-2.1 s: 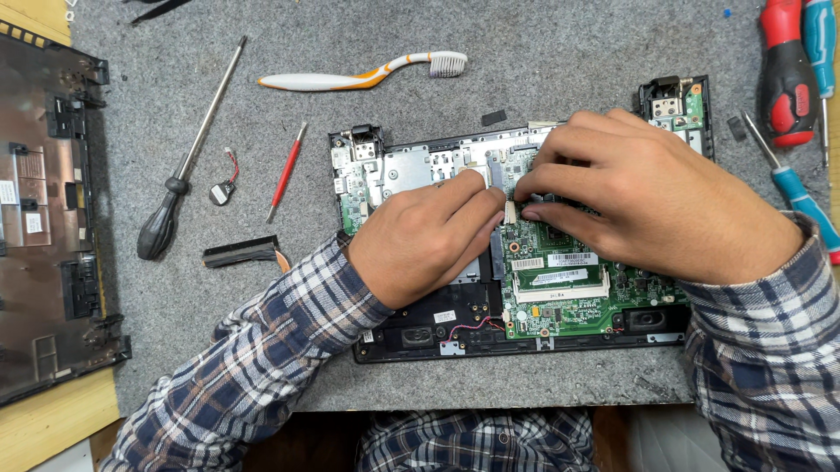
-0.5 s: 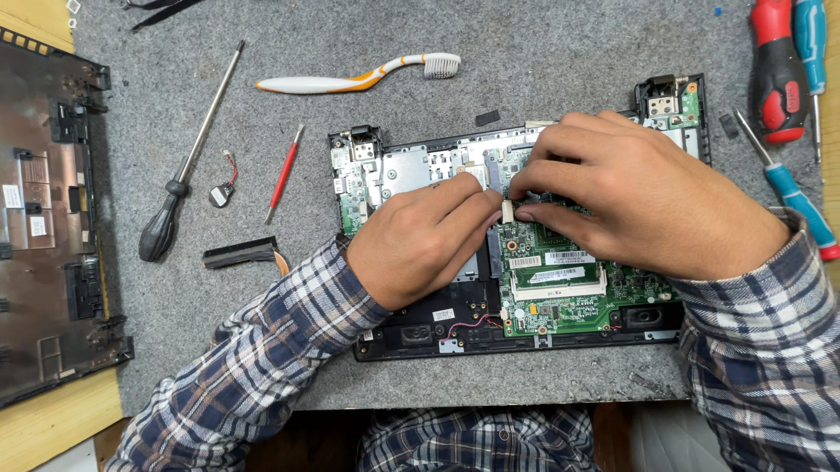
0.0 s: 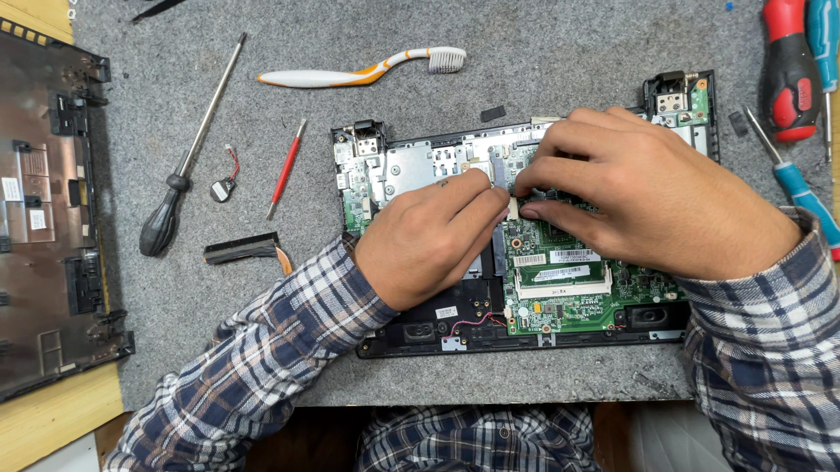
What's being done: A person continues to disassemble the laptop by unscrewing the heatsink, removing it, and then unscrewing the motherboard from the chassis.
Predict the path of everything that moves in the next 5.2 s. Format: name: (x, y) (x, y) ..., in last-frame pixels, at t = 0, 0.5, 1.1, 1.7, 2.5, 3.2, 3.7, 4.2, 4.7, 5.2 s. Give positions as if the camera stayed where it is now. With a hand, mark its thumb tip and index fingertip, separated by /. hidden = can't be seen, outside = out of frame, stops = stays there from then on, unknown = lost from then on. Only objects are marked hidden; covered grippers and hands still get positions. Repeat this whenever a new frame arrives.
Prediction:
left hand: (503, 213)/(501, 205) (492, 224)/(488, 218) (490, 217)/(499, 205) (489, 216)/(500, 207) (494, 216)/(499, 211) (494, 214)/(491, 213) (493, 212)/(504, 205) (501, 211)/(498, 197) stops

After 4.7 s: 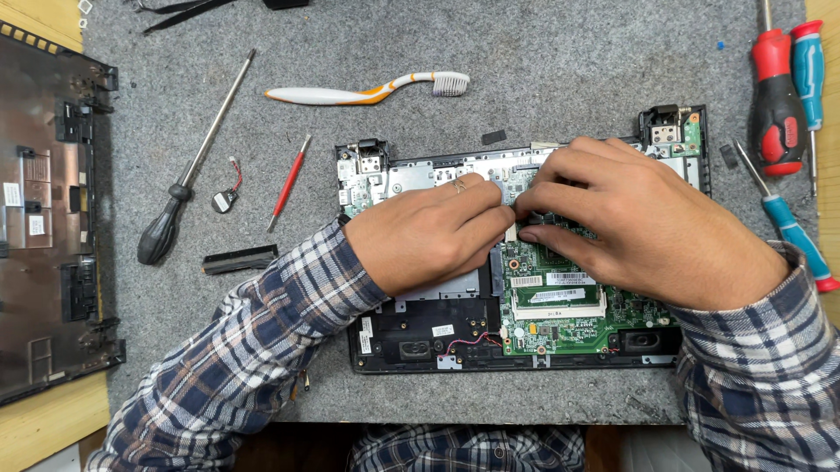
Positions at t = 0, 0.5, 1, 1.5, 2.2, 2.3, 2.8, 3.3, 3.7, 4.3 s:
left hand: (496, 230)/(497, 220) (492, 226)/(501, 218) (506, 227)/(506, 215) (506, 231)/(495, 223) (507, 234)/(502, 222) (502, 234)/(499, 222) (511, 249)/(511, 236) (510, 251)/(509, 232) (510, 258)/(519, 238) (506, 251)/(507, 241)

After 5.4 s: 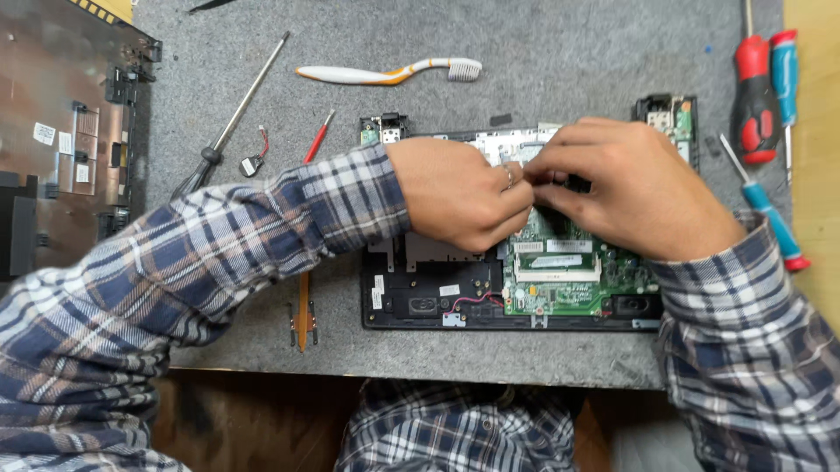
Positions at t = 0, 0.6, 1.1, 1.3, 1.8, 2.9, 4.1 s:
left hand: (514, 214)/(504, 204) (512, 207)/(501, 199) (510, 201)/(504, 189) (507, 189)/(517, 181) (505, 188)/(498, 189) (504, 193)/(494, 187) (492, 389)/(484, 413)
right hand: (531, 193)/(531, 182) (557, 189)/(550, 186) (544, 183)/(535, 179) (528, 187)/(535, 177) (521, 192)/(530, 181) (520, 193)/(530, 182) (521, 179)/(528, 173)

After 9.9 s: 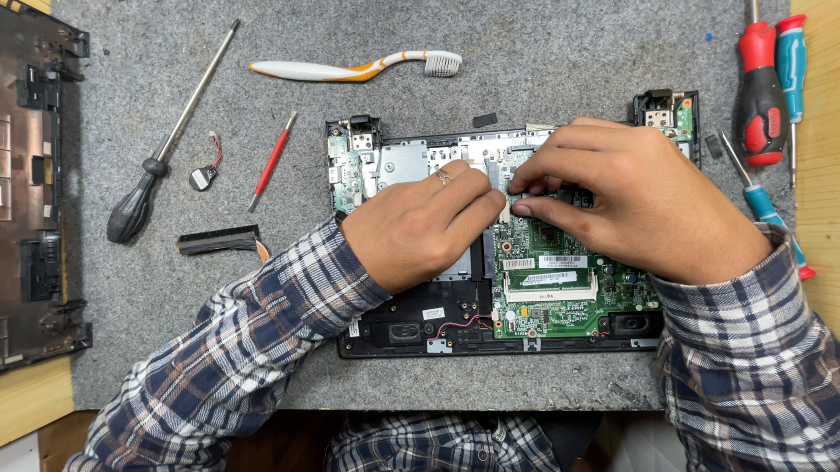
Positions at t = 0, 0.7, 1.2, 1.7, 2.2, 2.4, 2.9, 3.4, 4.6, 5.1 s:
red double-ended pry tool: (273, 160) (273, 160) (273, 160) (273, 160) (273, 160) (273, 160) (273, 160) (273, 160) (477, 232) (490, 219)
left hand: (483, 205)/(490, 205) (482, 206)/(494, 198) (484, 205)/(492, 199) (485, 202)/(492, 202) (491, 202)/(488, 204) (483, 204)/(490, 202) (485, 211)/(483, 211) (488, 213)/(494, 210) (425, 237)/(462, 222) (429, 228)/(468, 213)

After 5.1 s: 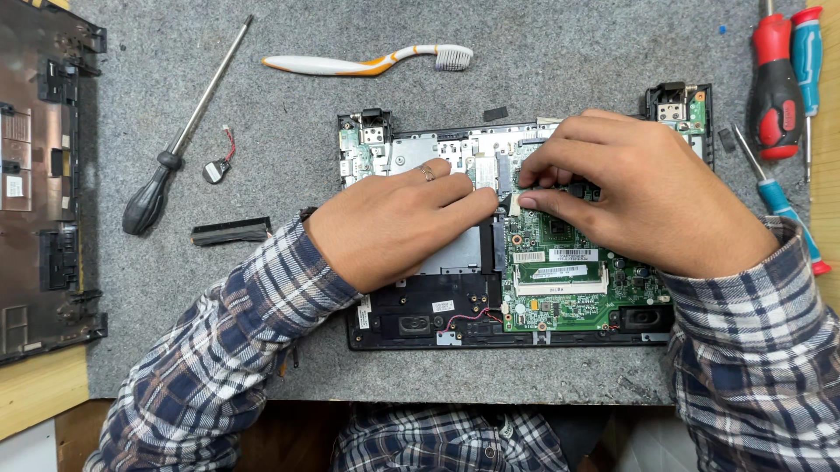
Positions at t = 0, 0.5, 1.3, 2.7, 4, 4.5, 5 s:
left hand: (437, 221)/(477, 206) (461, 216)/(482, 209) (455, 205)/(471, 211) (482, 194)/(476, 206) (497, 188)/(485, 205) (479, 183)/(471, 202) (462, 193)/(474, 203)
right hand: (519, 206)/(528, 184) (520, 201)/(529, 182) (522, 200)/(528, 182) (521, 199)/(532, 184) (525, 199)/(545, 189) stops

